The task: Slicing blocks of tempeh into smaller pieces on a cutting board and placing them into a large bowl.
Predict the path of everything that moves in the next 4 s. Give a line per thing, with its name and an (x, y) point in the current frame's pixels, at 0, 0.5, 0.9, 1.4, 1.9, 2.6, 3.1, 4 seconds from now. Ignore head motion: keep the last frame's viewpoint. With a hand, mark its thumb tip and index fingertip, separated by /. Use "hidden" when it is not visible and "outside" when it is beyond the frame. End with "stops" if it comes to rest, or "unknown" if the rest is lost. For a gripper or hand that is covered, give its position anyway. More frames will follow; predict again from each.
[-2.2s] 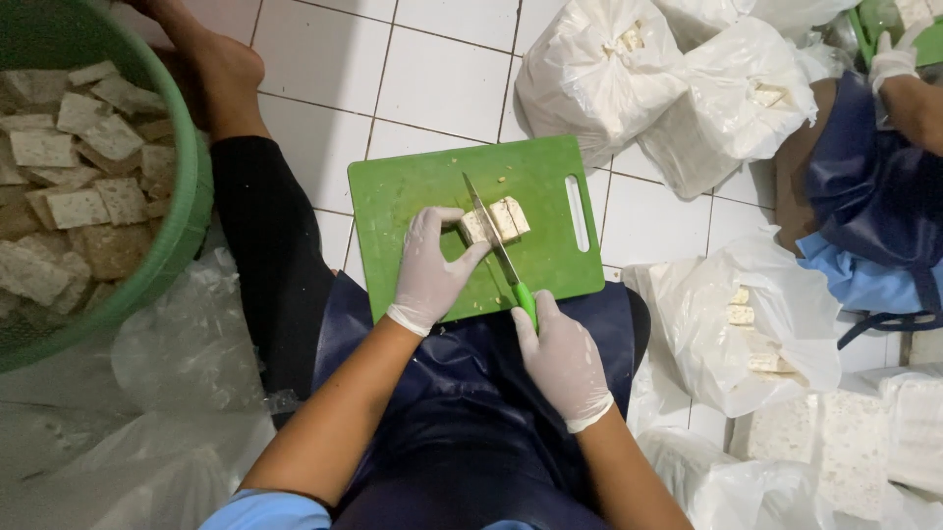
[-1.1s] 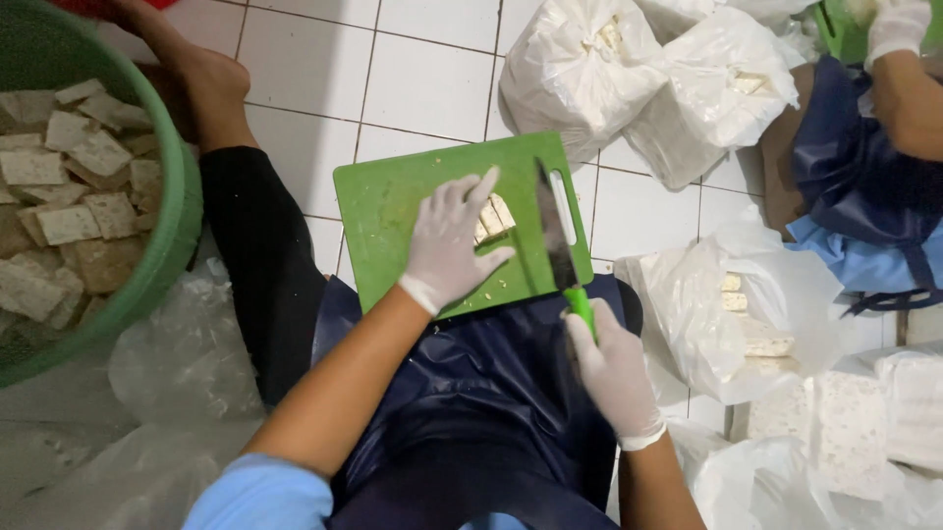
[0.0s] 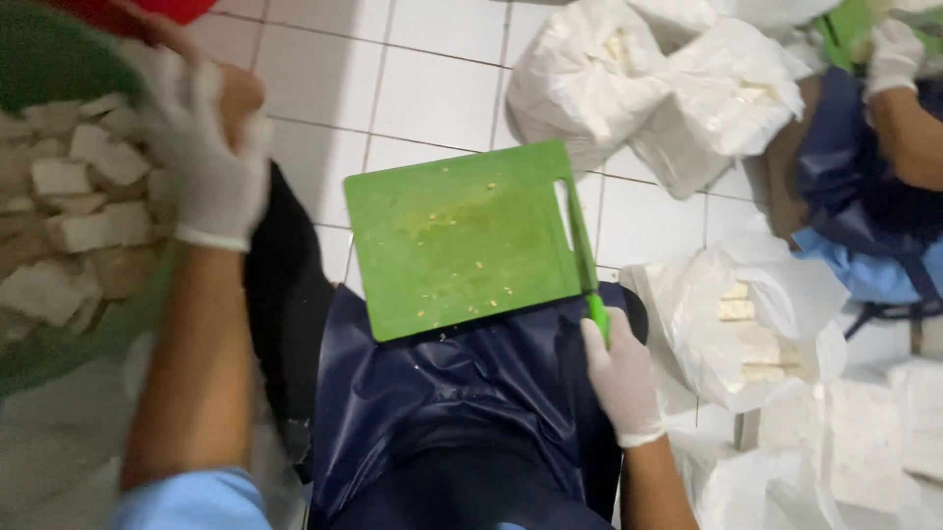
green-handled knife: (586, 271) (581, 241) (586, 236) (586, 236) (586, 236) (586, 236) (570, 250) (637, 329)
green cutting board: (466, 240) (466, 240) (486, 243) (493, 239) (500, 240) (513, 242) stops
tempeh block: hidden hidden hidden (762, 363) (767, 333) (635, 261) (480, 217) (519, 242)
left hand: (258, 121)/(222, 64) (405, 245)/(362, 192) (424, 260)/(388, 221) (428, 256)/(390, 220) (432, 249)/(390, 217) (521, 302)/(507, 231) (451, 238)/(434, 204) (446, 285)/(489, 265)
right hand: (588, 330)/(596, 317) (562, 299)/(586, 263) (784, 359)/(803, 351) (776, 337)/(787, 348) (784, 331)/(821, 321) (720, 272)/(749, 244) (560, 299)/(588, 251) (629, 353)/(642, 309)

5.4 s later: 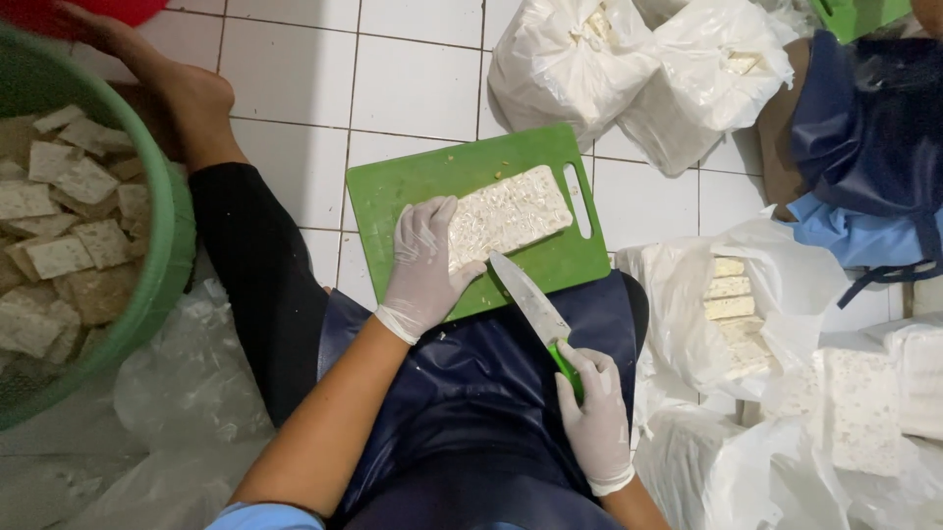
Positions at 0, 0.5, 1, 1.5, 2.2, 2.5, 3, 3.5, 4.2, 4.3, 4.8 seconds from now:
green-handled knife: (542, 321) (534, 315) (532, 288) (510, 259) (543, 275) (545, 246) (550, 231) (573, 255) (568, 242) (564, 239) (592, 237)
tempeh block: (494, 221) (491, 214) (499, 222) (496, 220) (501, 228) (502, 233) (499, 231) (476, 232) (482, 237) (484, 238) (475, 238)
left hand: (480, 268)/(454, 199) (478, 262)/(449, 197) (489, 272)/(460, 203) (494, 261)/(454, 207) (497, 241)/(460, 216) (494, 242)/(461, 216) (490, 245)/(465, 207) (520, 225)/(476, 205) (531, 242)/(480, 193) (533, 238)/(481, 191) (539, 266)/(515, 222)
right hand: (559, 381)/(562, 346) (543, 369)/(550, 336) (550, 351)/(546, 305) (519, 320)/(521, 278) (562, 337)/(560, 303) (571, 305)/(569, 273) (579, 286)/(572, 254) (597, 308)/(589, 275) (618, 277)/(598, 254) (613, 273)/(592, 251) (635, 281)/(619, 250)

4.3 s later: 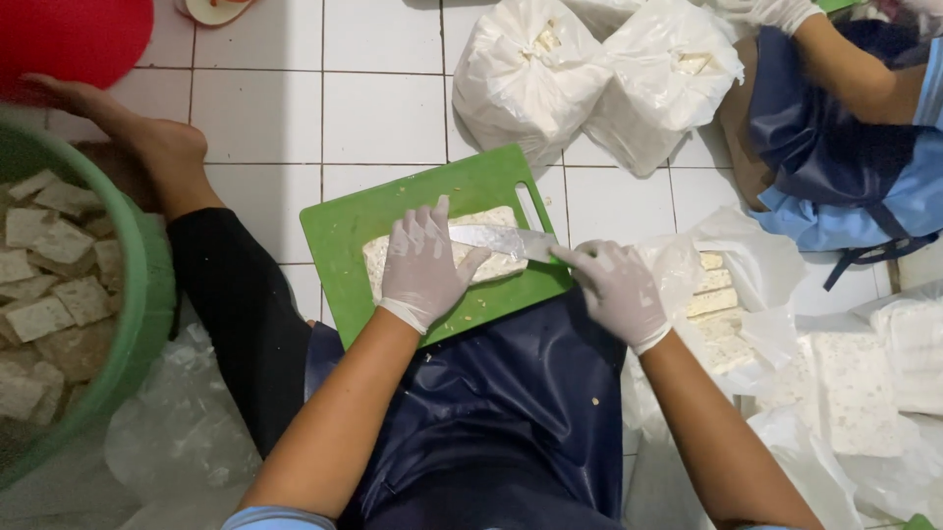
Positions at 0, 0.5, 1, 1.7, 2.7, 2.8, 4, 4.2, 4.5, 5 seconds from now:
green-handled knife: (525, 244) (547, 240) (522, 247) (536, 243) (412, 175) (414, 176) (400, 190) (405, 193) (471, 193) (456, 211)
tempeh block: (445, 252) (436, 252) (442, 262) (442, 264) (416, 265) (431, 263) (409, 265) (411, 268) (405, 266) (383, 290)
clear plastic wrapper: hidden hidden hidden hidden (362, 268) (345, 280) (362, 271) (360, 270) (329, 256) (341, 277)
left hand: (491, 246)/(438, 207) (502, 274)/(474, 233) (498, 259)/(486, 256) (489, 260)/(480, 257) (356, 259)/(342, 265) (340, 264)/(319, 263) (352, 255)/(351, 258) (344, 255)/(348, 259) (316, 254)/(324, 258) (325, 250)/(343, 253)
right hand: (577, 272)/(553, 253) (597, 277)/(577, 249) (566, 286)/(545, 259) (580, 268)/(558, 245) (450, 208)/(442, 177) (450, 209)/(441, 180) (442, 225)/(433, 194) (448, 225)/(436, 197) (502, 225)/(497, 200) (371, 341)/(342, 263)

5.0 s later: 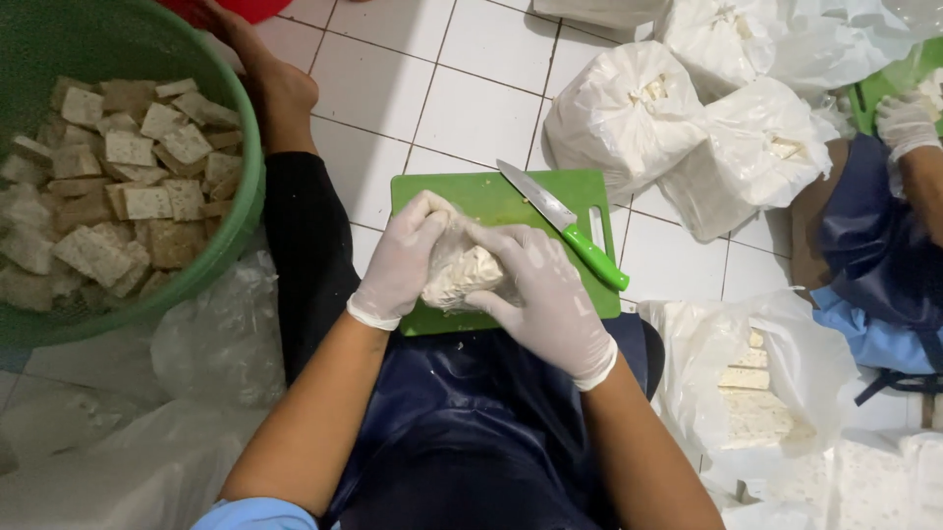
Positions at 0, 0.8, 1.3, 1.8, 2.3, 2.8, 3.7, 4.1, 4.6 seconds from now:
green-handled knife: (561, 224) (561, 224) (557, 213) (566, 219) (600, 253) (574, 240) (576, 247) (552, 260) (550, 259)
tempeh block: (479, 271) (485, 228) (489, 239) (489, 239) (489, 239) (497, 241) (533, 241) stops
clear plastic wrapper: (449, 247) (276, 306) (223, 330) (231, 302) hidden hidden hidden hidden hidden
left hand: (445, 219)/(459, 227) (197, 340)/(202, 335) (239, 354)/(245, 364) (265, 321)/(260, 316) (233, 253)/(213, 258) (463, 287)/(448, 193) (490, 284)/(472, 192) stops
right hand: (463, 312)/(466, 233) (546, 214)/(556, 207) (573, 248)/(572, 226) (582, 269)/(593, 245) (600, 282)/(605, 272) (567, 260)/(566, 260) (584, 303)/(587, 274) (560, 319)/(570, 282) (561, 318)/(570, 282)

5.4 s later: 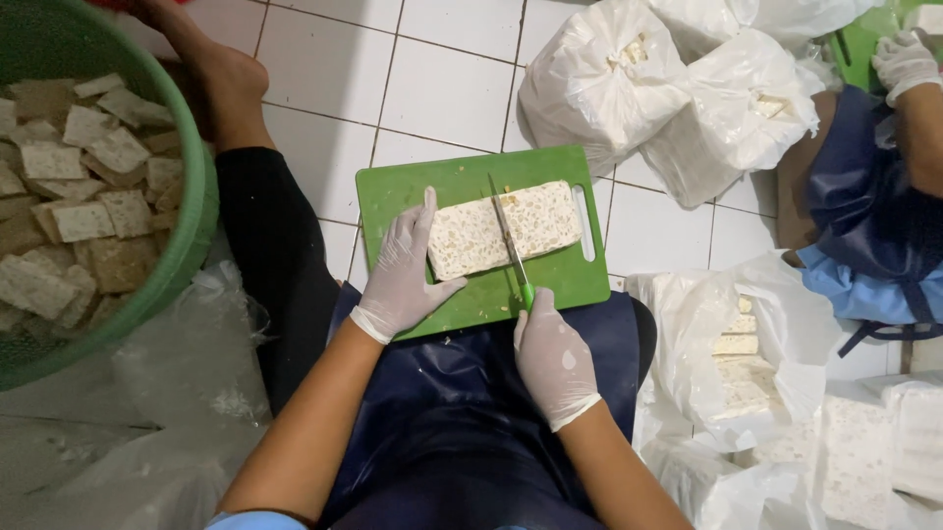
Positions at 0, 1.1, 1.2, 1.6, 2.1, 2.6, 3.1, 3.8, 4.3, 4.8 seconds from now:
green-handled knife: (514, 255) (628, 269) (624, 280) (610, 277) (586, 276) (566, 267) (551, 258) stops
tempeh block: (504, 230) (541, 214) (543, 214) (536, 219) (533, 225) stops
left hand: (462, 286)/(431, 190) (552, 256)/(508, 158) (554, 254)/(513, 160) (542, 263)/(506, 173) (517, 274)/(477, 175) (526, 278)/(487, 187) stops
right hand: (526, 316)/(535, 312) (624, 324)/(614, 335) (623, 333)/(613, 340) (609, 332)/(605, 324) (587, 315)/(596, 304) (569, 324)/(575, 301) (557, 321)/(564, 309) (555, 322)/(566, 322) (559, 318)/(571, 313) (556, 315)/(567, 309)

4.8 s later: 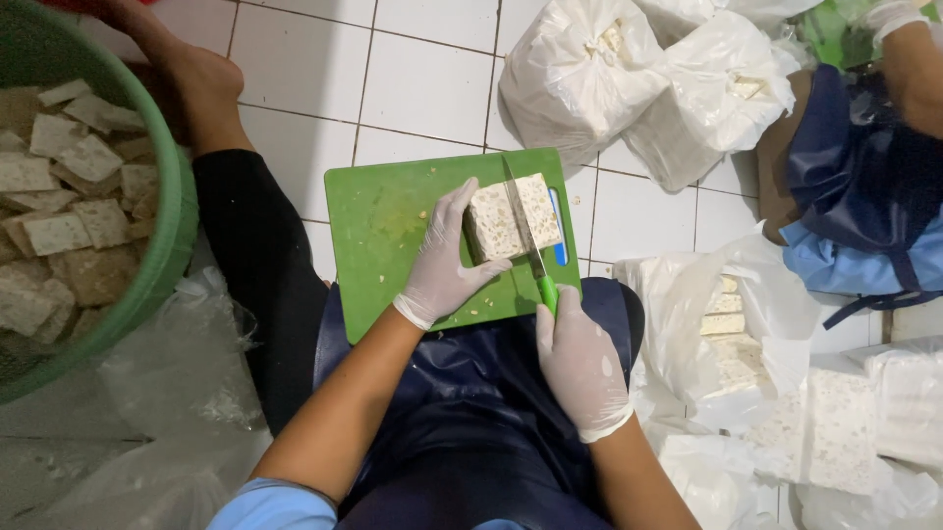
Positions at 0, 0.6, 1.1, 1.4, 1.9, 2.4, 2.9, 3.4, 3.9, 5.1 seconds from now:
green-handled knife: (532, 247) (526, 249) (523, 247) (515, 244) (519, 254) (491, 265) (488, 263) (483, 271) (459, 273) (457, 263)
tempeh block: (513, 218) (514, 219) (495, 226) (479, 246) (474, 247) (470, 246) (469, 247) (458, 253) (419, 273) (431, 253)
left hand: (515, 266)/(475, 180) (514, 265)/(475, 179) (501, 272)/(468, 176) (464, 282)/(434, 205) (479, 284)/(448, 220) (479, 278)/(442, 231) (475, 269)/(447, 238) (492, 280)/(452, 235) (433, 299)/(409, 244) (450, 268)/(425, 234)
right hand: (543, 308)/(553, 301) (537, 305)/(550, 309) (530, 297)/(544, 298) (528, 292)/(541, 289) (531, 318)/(539, 305) (516, 334)/(524, 307) (513, 332)/(526, 316) (500, 320)/(517, 318) (483, 326)/(497, 315) (482, 320)/(498, 321)

